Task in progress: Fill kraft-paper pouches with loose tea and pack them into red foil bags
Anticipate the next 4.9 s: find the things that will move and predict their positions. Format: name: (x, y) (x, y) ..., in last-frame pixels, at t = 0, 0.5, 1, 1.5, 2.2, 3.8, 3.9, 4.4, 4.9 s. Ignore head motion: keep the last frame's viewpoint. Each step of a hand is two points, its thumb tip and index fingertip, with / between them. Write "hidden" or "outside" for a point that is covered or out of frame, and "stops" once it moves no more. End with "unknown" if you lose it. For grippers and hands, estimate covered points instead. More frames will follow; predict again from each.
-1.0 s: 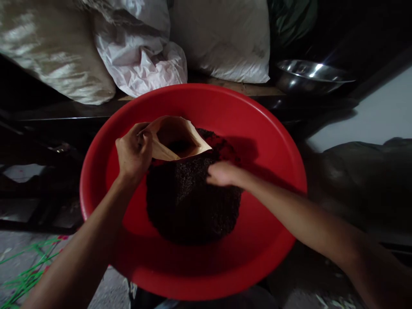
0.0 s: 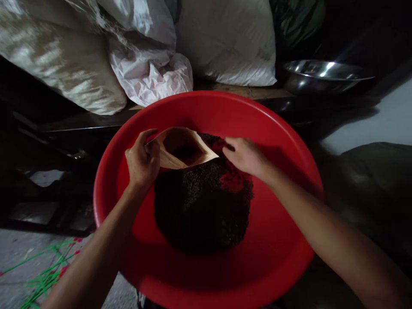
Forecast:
kraft-paper pouch with red exterior: (183, 149) (182, 149) (183, 145) (183, 147) (182, 145) (184, 138) (188, 133) (190, 140) (192, 146)
dark loose tea leaves: (202, 206) (199, 206) (202, 211) (197, 211) (203, 216) (208, 217) (209, 219) (220, 249) (194, 224)
left hand: (153, 145)/(158, 133) (149, 146)/(158, 133) (151, 148)/(161, 129) (153, 147)/(164, 132) (157, 140)/(156, 122) (192, 198)/(204, 181) (191, 199)/(204, 180) (198, 193)/(197, 168) (207, 156)/(216, 135)
right hand: (222, 150)/(218, 148) (191, 203)/(189, 187) (170, 187)/(171, 178) (176, 210)/(176, 205) (206, 139)/(194, 127) (212, 135)/(217, 142) (215, 133)/(220, 140) unknown

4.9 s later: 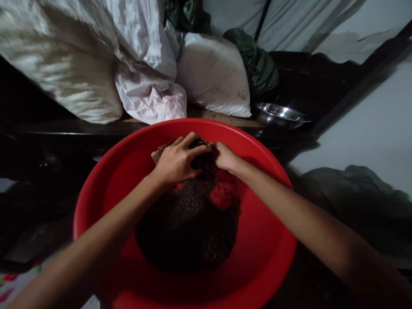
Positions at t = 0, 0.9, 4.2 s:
kraft-paper pouch with red exterior: (187, 156) (190, 149) (174, 140)
dark loose tea leaves: (188, 221) (194, 205) (182, 227)
left hand: (201, 164)/(209, 147) (184, 157)/(197, 150) (157, 129)/(156, 139)
right hand: (205, 149)/(203, 153) (204, 148)/(215, 161) (186, 217)/(183, 196)

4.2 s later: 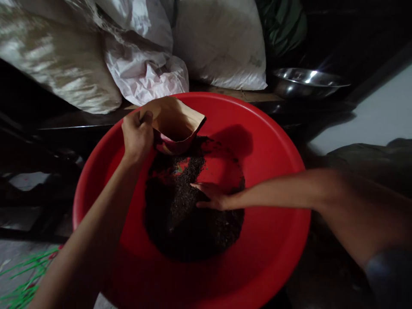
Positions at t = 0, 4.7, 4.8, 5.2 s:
kraft-paper pouch with red exterior: (173, 125) hidden (165, 141) (185, 139)
dark loose tea leaves: (192, 215) (182, 219) (184, 220) (189, 214)
right hand: (194, 206)/(191, 184) (160, 221)/(152, 210) (165, 226)/(156, 211) (192, 223)/(175, 214)

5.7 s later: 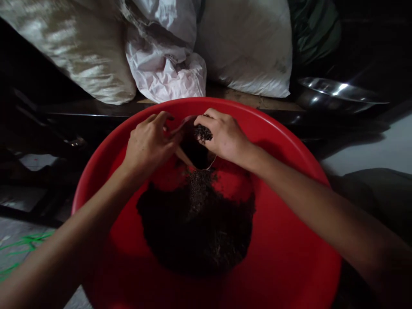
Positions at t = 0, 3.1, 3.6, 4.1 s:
kraft-paper pouch with red exterior: (193, 146) (203, 128) (199, 151) (196, 145)
dark loose tea leaves: (196, 227) (200, 219) (202, 225) (202, 225)
left hand: (180, 133)/(177, 121) (177, 131)/(188, 118) (160, 165)/(169, 160) (124, 285)/(120, 253)
right hand: (199, 135)/(192, 127) (183, 192)/(170, 172) (197, 153)/(199, 149) (196, 145)/(194, 139)

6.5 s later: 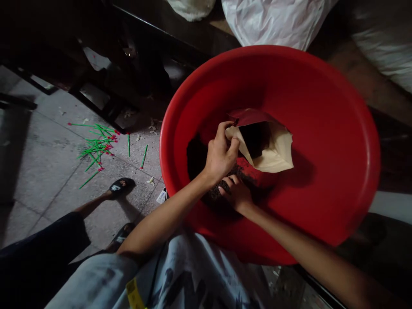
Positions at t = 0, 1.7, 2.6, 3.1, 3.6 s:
dark loose tea leaves: (219, 187) (223, 187) (237, 178) (221, 190) (218, 189)
left hand: (237, 137)/(235, 124) (241, 140)/(240, 125) (243, 139)/(241, 126) (244, 133)/(237, 118) (240, 136)/(236, 115)
right hand: (219, 186)/(220, 179) (230, 187)/(235, 184) (293, 148)/(287, 134) (220, 173)/(219, 160) (217, 203)/(213, 187)

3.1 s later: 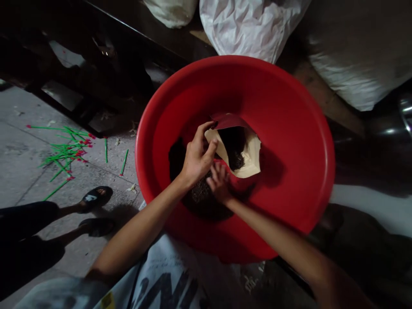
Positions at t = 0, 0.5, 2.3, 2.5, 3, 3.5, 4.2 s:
kraft-paper pouch with red exterior: (235, 149) (232, 150) (231, 159) (224, 152) (224, 158) (244, 154) (242, 155)
dark loose tea leaves: (205, 194) (201, 193) hidden (206, 194) (232, 203) (231, 206) (231, 206)
right hand: (203, 177)/(202, 164) (200, 208)/(196, 191) (263, 161)/(264, 146) (260, 155)/(260, 136) (263, 163)/(259, 148) (270, 167)/(266, 150) (272, 169)/(267, 155)

